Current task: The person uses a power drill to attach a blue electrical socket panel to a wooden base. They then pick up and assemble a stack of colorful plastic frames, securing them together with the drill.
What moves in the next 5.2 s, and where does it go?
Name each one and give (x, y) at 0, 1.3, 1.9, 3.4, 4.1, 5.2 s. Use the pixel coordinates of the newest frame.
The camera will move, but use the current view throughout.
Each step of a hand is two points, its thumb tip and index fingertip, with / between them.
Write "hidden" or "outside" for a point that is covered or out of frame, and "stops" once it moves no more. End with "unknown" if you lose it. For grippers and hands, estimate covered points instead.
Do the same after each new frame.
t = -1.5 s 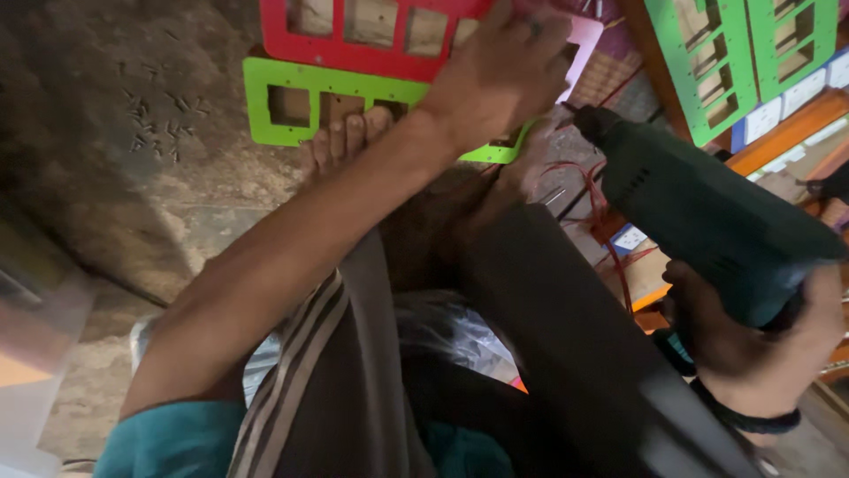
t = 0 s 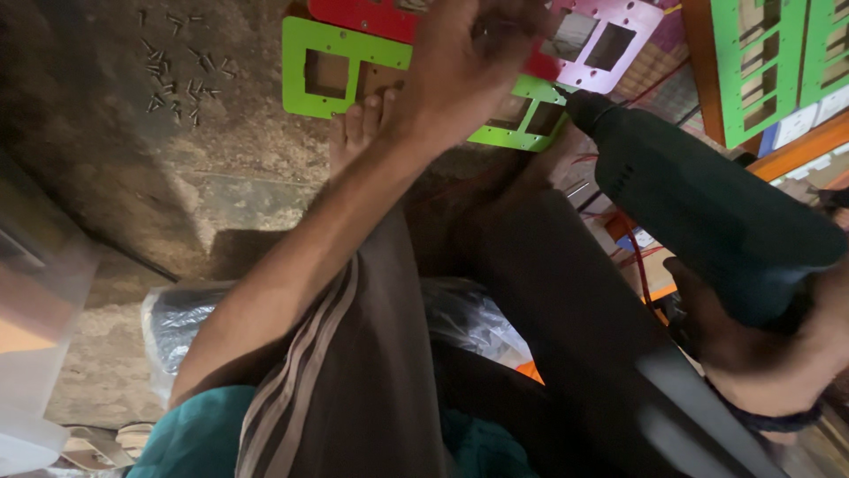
dark green power drill: (703, 206) (700, 206) (659, 247) (640, 244) (623, 239) (617, 235)
left hand: (525, 33)/(544, 16) (532, 85)/(536, 81) (546, 99)/(529, 76) (545, 49)/(545, 67) (478, 102)/(494, 89) (518, 117)/(503, 133)
right hand: (692, 274)/(729, 248) (406, 123)/(386, 107) (398, 130)/(370, 111) (626, 298)/(624, 218) (642, 341)/(670, 252) (654, 320)/(680, 226)

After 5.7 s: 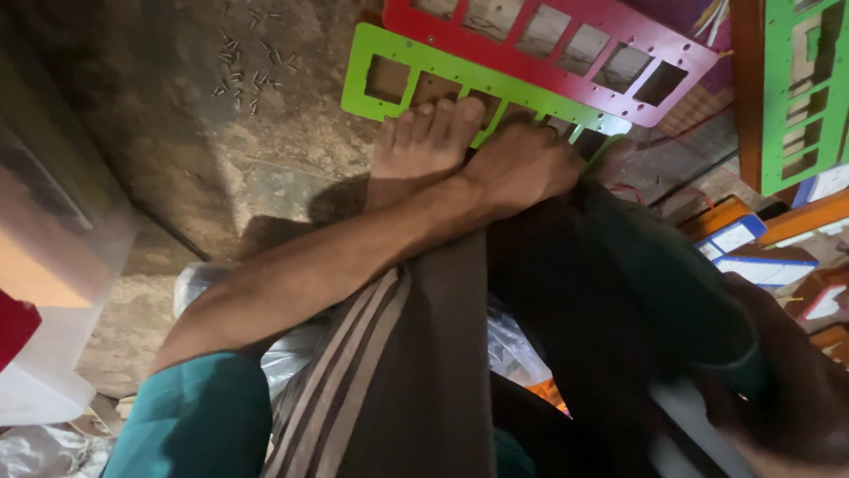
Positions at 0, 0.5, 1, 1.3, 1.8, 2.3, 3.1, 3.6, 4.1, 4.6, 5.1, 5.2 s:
dark green power drill: (670, 285) (671, 223) (547, 151) (522, 120) (538, 97) (569, 42) (603, 11) (597, 129) (486, 145) (466, 143) (439, 190) (446, 189)
left hand: (573, 167)/(555, 171) (511, 120)/(514, 110) (339, 59)/(314, 5) (399, 14)/outside (422, 1)/outside outside outside outside outside (373, 32)/(360, 23) (373, 23)/(374, 19) (368, 28)/(369, 25)
right hand: (694, 367)/(728, 281) (740, 333)/(776, 226) (548, 241)/(647, 130) (535, 229)/(612, 116) (552, 211)/(620, 81) (566, 171)/(643, 62) (603, 133)/(673, 36) (627, 222)/(693, 114) (521, 230)/(549, 135) (509, 232)/(529, 123) (519, 270)/(482, 206) (521, 266)/(487, 199)

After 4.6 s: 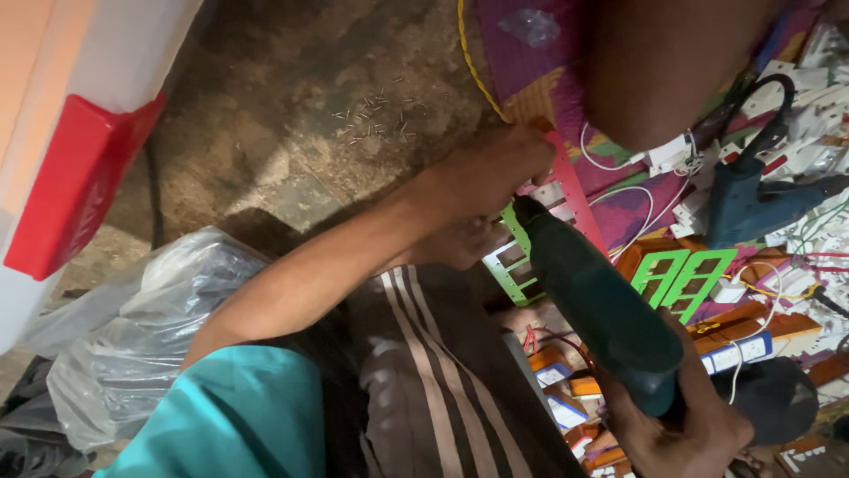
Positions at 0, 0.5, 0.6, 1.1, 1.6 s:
dark green power drill: (600, 299) (512, 302) (516, 304) (514, 303) (538, 304)
left hand: (530, 182)/(532, 176) (527, 175)/(528, 173) (526, 177)/(525, 175) (523, 175)/(520, 175) (517, 170)/(516, 169)
right hand: (609, 367)/(660, 315) (546, 387)/(558, 333) (547, 384)/(563, 330) (548, 374)/(565, 325) (561, 391)/(597, 320)

